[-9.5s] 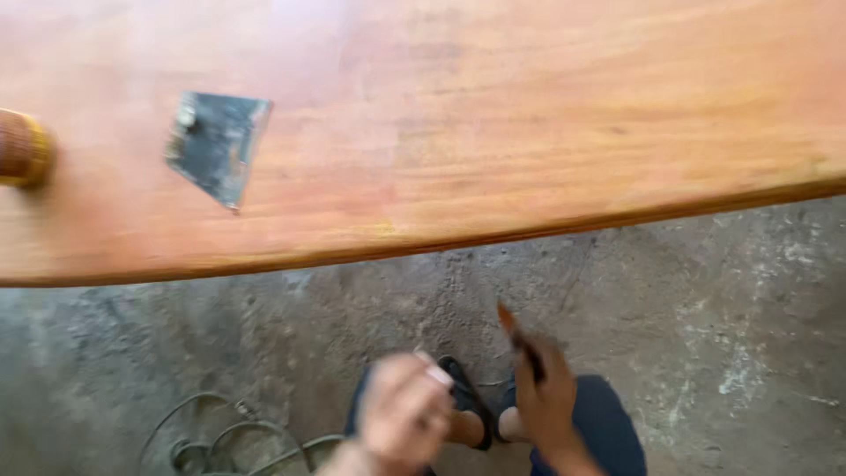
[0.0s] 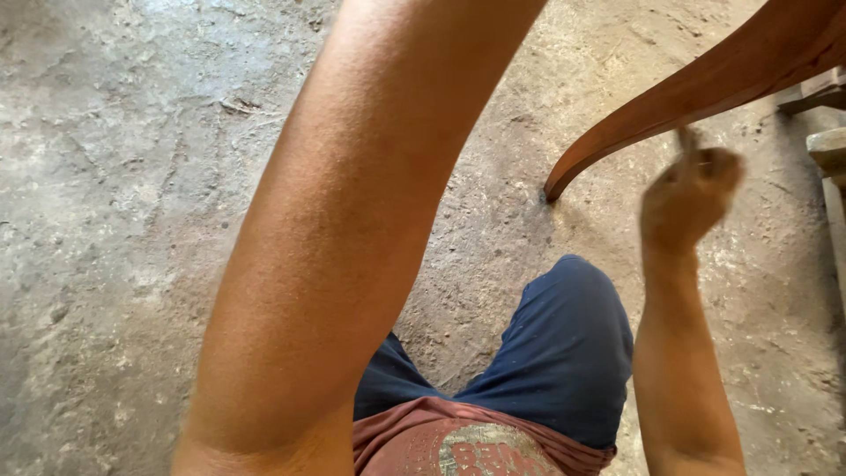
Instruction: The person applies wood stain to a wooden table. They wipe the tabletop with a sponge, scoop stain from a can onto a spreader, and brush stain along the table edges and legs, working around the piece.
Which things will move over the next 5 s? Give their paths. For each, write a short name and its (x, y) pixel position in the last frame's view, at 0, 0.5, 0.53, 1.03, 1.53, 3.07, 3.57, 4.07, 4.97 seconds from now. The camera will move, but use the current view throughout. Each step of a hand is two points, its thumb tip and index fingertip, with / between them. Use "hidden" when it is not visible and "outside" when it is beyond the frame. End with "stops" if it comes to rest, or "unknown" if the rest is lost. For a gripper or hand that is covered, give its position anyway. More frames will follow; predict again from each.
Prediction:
small paintbrush: (689, 145) (602, 185) (599, 190) (542, 193) (486, 190) (385, 207) (458, 185) outside outside
right hand: (682, 161)/(679, 148) (605, 207)/(607, 197) (600, 210)/(603, 200) (556, 208)/(552, 190) (493, 194)/(491, 180) (397, 217)/(395, 209) (460, 208)/(460, 185) outside outside

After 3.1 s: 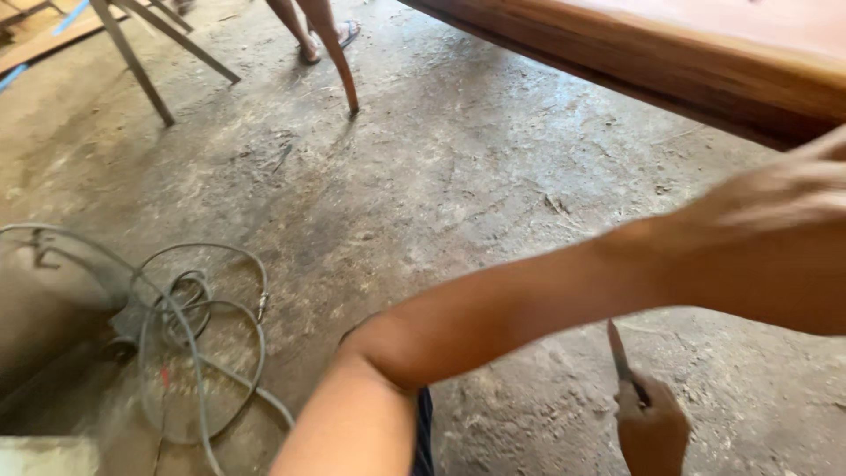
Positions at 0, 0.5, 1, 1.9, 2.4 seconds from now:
small paintbrush: (623, 364) (726, 413) (668, 106) (657, 39) (636, 53)
right hand: (627, 381)/(630, 374) (710, 433)/(729, 415) (668, 134)/(681, 111) (666, 66)/(682, 43) (664, 80)/(677, 48)

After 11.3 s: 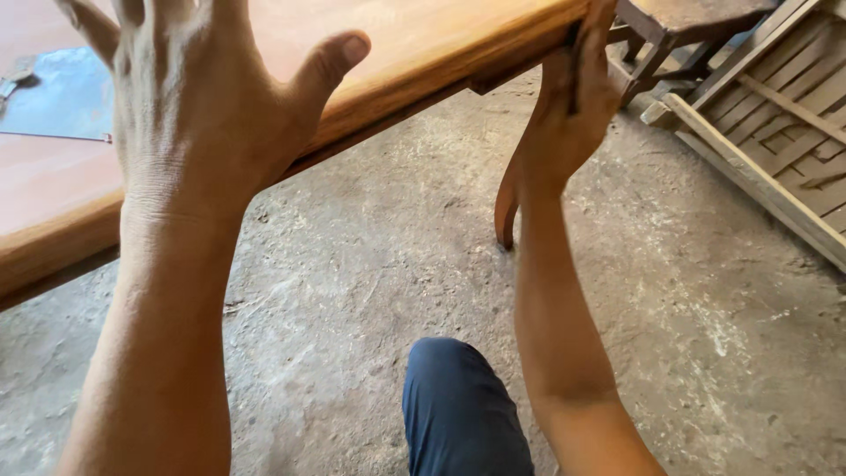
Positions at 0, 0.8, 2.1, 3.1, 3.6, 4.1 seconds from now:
small paintbrush: (576, 59) (622, 76) (647, 256) (691, 23) outside (710, 16)
right hand: (571, 81)/(593, 48) (633, 89)/(628, 60) (673, 280)/(666, 258) (688, 40)/(687, 2) outside (725, 29)/outside

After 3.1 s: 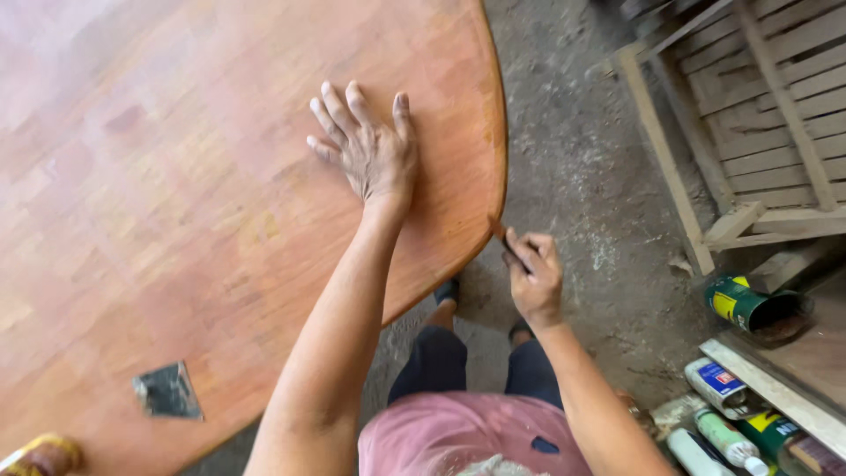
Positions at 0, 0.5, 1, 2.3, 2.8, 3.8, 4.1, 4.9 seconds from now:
small paintbrush: (508, 243) (498, 258) (504, 268) (518, 226) (523, 196) (512, 218) (523, 132) (526, 125)
left hand: (399, 97)/(350, 84) (400, 102)/(343, 90) (401, 105)/(334, 93) (400, 105)/(335, 92) (398, 107)/(335, 90) (393, 110)/(339, 95) (390, 117)/(338, 102) (375, 104)/(318, 93)
right hand: (506, 250)/(507, 229) (524, 265)/(509, 245) (519, 265)/(511, 251) (539, 241)/(525, 224) (532, 216)/(521, 201) (534, 210)/(521, 195) (536, 155)/(529, 135) (539, 155)/(531, 128)

